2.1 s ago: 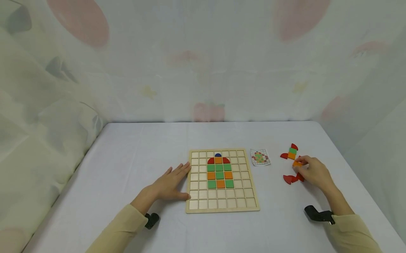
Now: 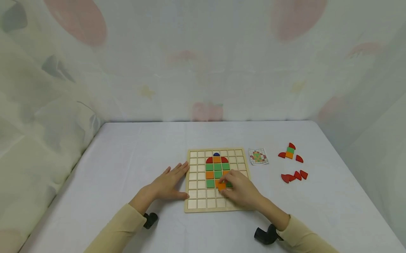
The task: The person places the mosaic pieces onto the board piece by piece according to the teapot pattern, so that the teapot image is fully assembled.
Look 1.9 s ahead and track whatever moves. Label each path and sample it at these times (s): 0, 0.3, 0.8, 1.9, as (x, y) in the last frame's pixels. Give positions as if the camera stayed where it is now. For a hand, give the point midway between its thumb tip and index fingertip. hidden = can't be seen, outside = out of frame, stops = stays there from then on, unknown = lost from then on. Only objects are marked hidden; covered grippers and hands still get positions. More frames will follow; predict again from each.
orange square tile: (221, 186) (214, 191) (211, 193) (210, 193)
right hand: (215, 189) (209, 193) (205, 195) (215, 186)

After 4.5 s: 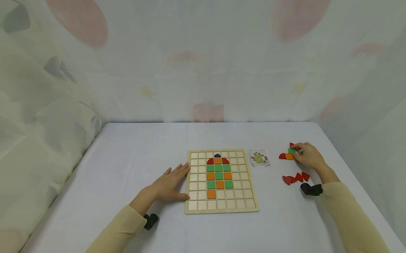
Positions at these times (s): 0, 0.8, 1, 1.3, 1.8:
green square tile: (292, 151) (292, 150) (292, 150) (287, 151) (272, 156)
right hand: (290, 153) (290, 153) (289, 152) (284, 154) (269, 157)

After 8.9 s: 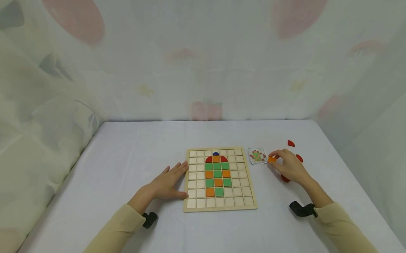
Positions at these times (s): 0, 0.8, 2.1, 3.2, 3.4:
orange square tile: (272, 160) (246, 177) (229, 191) stops
right hand: (267, 162) (239, 180) (221, 193) (222, 193) (225, 189)

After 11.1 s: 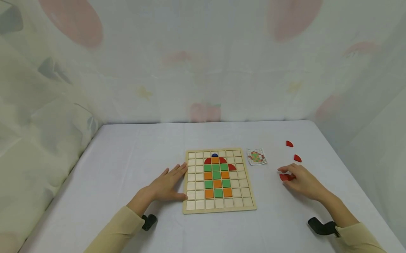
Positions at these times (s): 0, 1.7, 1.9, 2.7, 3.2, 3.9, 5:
red quarter-circle tile: (283, 177) (276, 171) (277, 171) (275, 169) (269, 168) (249, 172) (242, 174)

